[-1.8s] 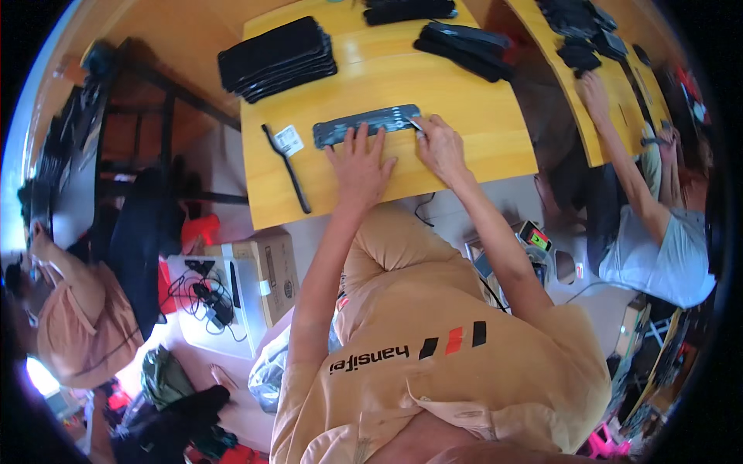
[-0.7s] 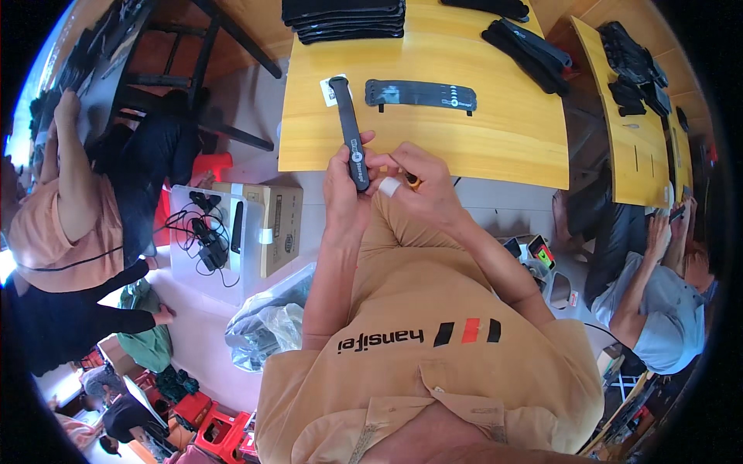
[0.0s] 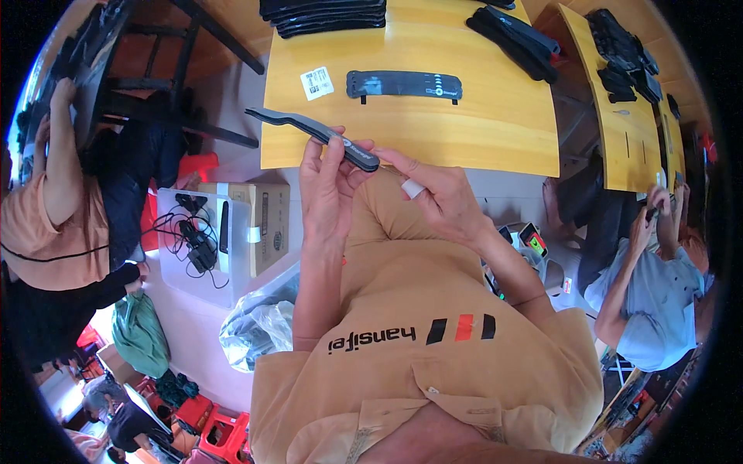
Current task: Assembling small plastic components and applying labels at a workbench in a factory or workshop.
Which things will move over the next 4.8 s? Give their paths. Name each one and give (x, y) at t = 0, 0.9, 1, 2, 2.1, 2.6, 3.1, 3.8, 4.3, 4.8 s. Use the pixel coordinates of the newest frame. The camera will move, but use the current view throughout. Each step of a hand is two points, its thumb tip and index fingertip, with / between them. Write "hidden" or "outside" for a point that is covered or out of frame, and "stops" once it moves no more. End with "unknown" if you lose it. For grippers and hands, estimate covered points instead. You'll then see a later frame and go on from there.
stack of black hook-and-loop straps: (316, 130) (294, 129) (293, 131) (281, 139) (281, 137) (285, 143) (290, 124) (304, 119) (298, 123) (306, 123)
left hand: (333, 137)/(339, 128) (345, 142)/(333, 130) (351, 143)/(333, 131) (341, 142)/(324, 132) (338, 140)/(328, 131) (361, 150)/(362, 156) (354, 154)/(360, 171) (365, 157)/(363, 171) (362, 161)/(363, 181) (360, 158)/(361, 181)
right hand: (416, 181)/(385, 149) (417, 184)/(381, 154) (417, 182)/(383, 155) (398, 176)/(371, 146) (394, 167)/(371, 141) (403, 178)/(371, 150) (390, 185)/(367, 164) (408, 175)/(373, 149) (407, 187)/(370, 153) (413, 189)/(373, 154)

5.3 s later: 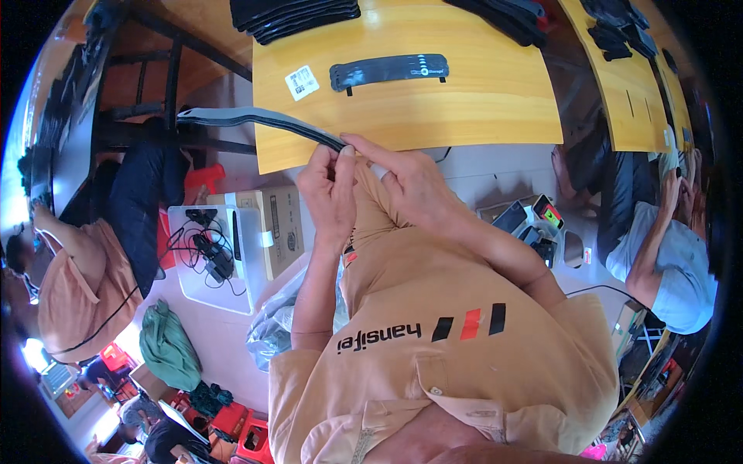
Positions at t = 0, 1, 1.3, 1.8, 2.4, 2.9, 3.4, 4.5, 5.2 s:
stack of black hook-and-loop straps: (271, 118) (296, 109) (317, 117) (371, 153) (352, 220) (238, 160) (285, 110) stops
orange-handled screwdriver: hidden (372, 159) (372, 155) (407, 199) (559, 159) (628, 134) (592, 116) (494, 145) (476, 90)
black strap with white logo: hidden hidden hidden hidden (496, 150) (622, 98) (544, 36) (394, 130) (393, 83)
left hand: (348, 147)/(346, 168) (351, 150)/(348, 173) (344, 151)/(346, 179) (375, 201)/(370, 224) (275, 250)/(274, 264) (226, 205)/(238, 218) (299, 149)/(313, 165) (373, 121)/(386, 114) (332, 93)/(331, 92)
right hand: (396, 171)/(357, 141) (396, 164)/(364, 139) (393, 172)/(360, 149) (390, 219)/(403, 222) (579, 107)/(582, 123) (660, 119)/(645, 122) (585, 108)/(591, 104) (469, 133)/(467, 132) (451, 80)/(453, 82)

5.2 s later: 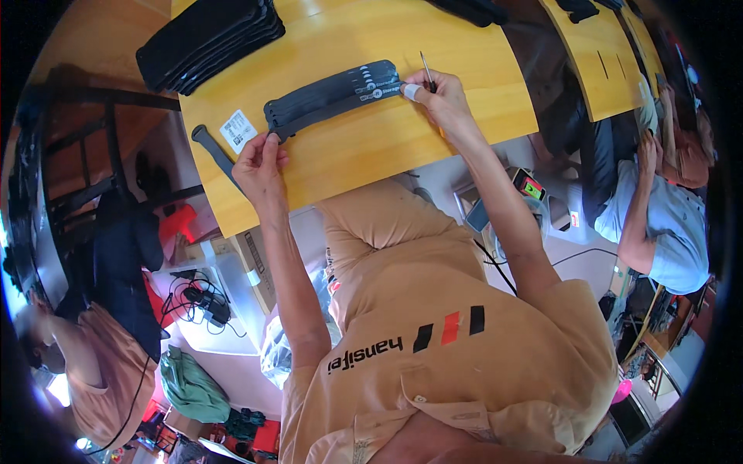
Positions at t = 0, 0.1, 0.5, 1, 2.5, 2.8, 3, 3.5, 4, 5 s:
orange-handled screwdriver: (433, 93) (433, 91) (430, 88) (429, 88) (424, 85) (424, 85) (424, 84) (423, 82) (420, 77) (411, 76)

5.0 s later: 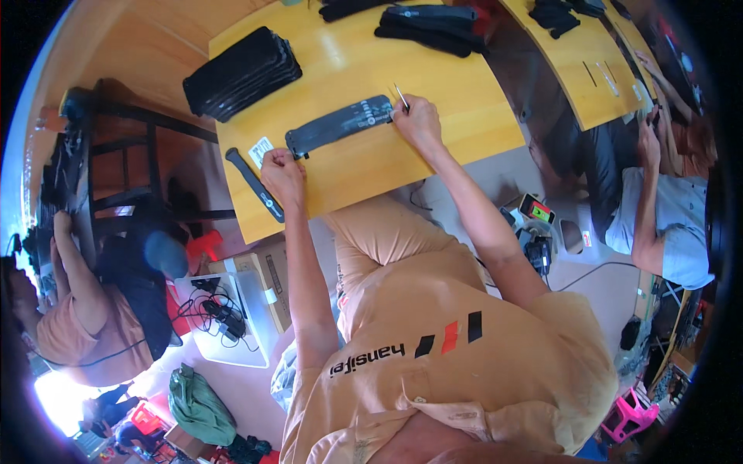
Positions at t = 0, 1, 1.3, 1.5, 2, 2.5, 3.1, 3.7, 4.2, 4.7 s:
stack of black hook-and-loop straps: (254, 184) (254, 184) (254, 184) (249, 181) (281, 186) (265, 189) (247, 195) (242, 203) (255, 201) (239, 203)
orange-handled screwdriver: (406, 108) (387, 117) (426, 126) (419, 127) (343, 211) (355, 196) (343, 216) hidden hidden (336, 217)
left hand: (285, 151)/(287, 154) (367, 159)/(341, 127) (275, 184)/(251, 181) (272, 200)/(253, 203) (302, 188)/(304, 177) (285, 197)/(297, 181) (291, 203)/(289, 185) (301, 204)/(291, 186) (324, 201)/(328, 201) (310, 211)/(319, 223)
right hand: (400, 110)/(399, 111) (397, 125)/(388, 113) (429, 125)/(422, 115) (426, 129)/(416, 115) (333, 219)/(311, 208) (358, 203)/(330, 180) (362, 217)/(319, 190) (370, 217)/(319, 189) (373, 202)/(327, 189) (357, 223)/(318, 207)

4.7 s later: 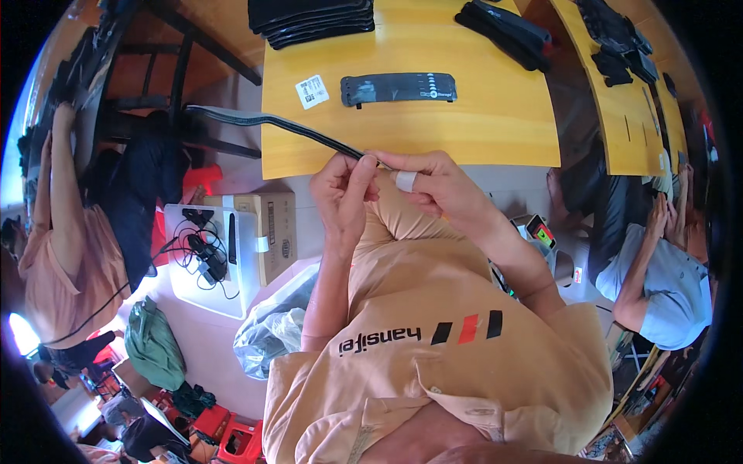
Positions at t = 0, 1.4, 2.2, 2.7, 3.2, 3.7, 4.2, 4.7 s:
stack of black hook-and-loop straps: (290, 126) (299, 117) (293, 120) (320, 112) (313, 116) (314, 119) (376, 128) (397, 144)
orange-handled screwdriver: (392, 172) hidden (392, 166) (391, 170) (418, 204) (413, 200) (417, 199) (436, 203)
left hand: (368, 158)/(370, 174) (369, 152)/(371, 173) (371, 153)/(373, 172) (373, 148)/(376, 173) (374, 154)/(374, 181) (361, 153)/(362, 180) (380, 196)/(372, 221) (393, 200)/(392, 227)
right hand: (411, 184)/(376, 156) (420, 183)/(380, 142) (408, 169)/(378, 132) (417, 179)/(386, 145) (405, 187)/(375, 154) (395, 183)/(368, 157) (404, 219)/(402, 215) (416, 202)/(431, 218)

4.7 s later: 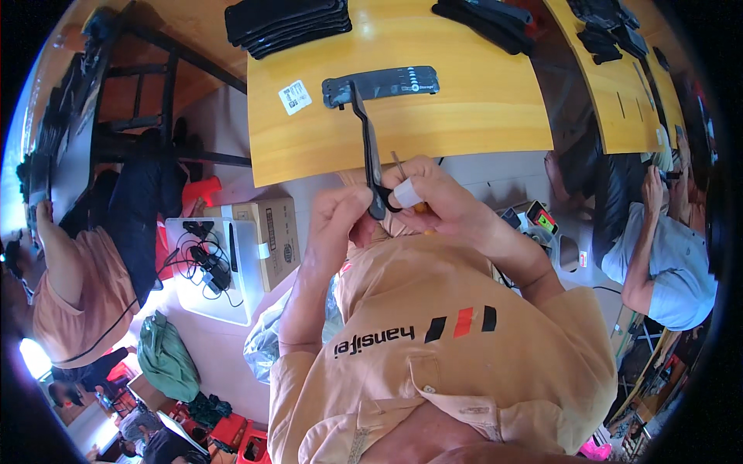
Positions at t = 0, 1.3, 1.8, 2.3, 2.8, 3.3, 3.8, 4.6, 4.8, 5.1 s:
stack of black hook-and-loop straps: (369, 142) (274, 131) stops
orange-handled screwdriver: (414, 197) (581, 148) (532, 152) (433, 171) (472, 160) (474, 120) (465, 101) stops
black strap with white logo: (376, 157) (529, 86) (490, 82) (384, 160) (380, 148) (384, 110) (384, 101) stops
left hand: (371, 198)/(373, 225) (272, 152)/(293, 173) (285, 169)/(299, 198) (382, 138)/(395, 144) (353, 136)/(359, 136) (326, 120)/(333, 121) (327, 109)/(326, 110) stops
right hand: (394, 197)/(412, 213) (574, 150)/(581, 164) (525, 157)/(534, 150) (438, 185)/(443, 172) (447, 145)/(443, 143) (450, 106)/(448, 105) (441, 96)/(441, 96) stops

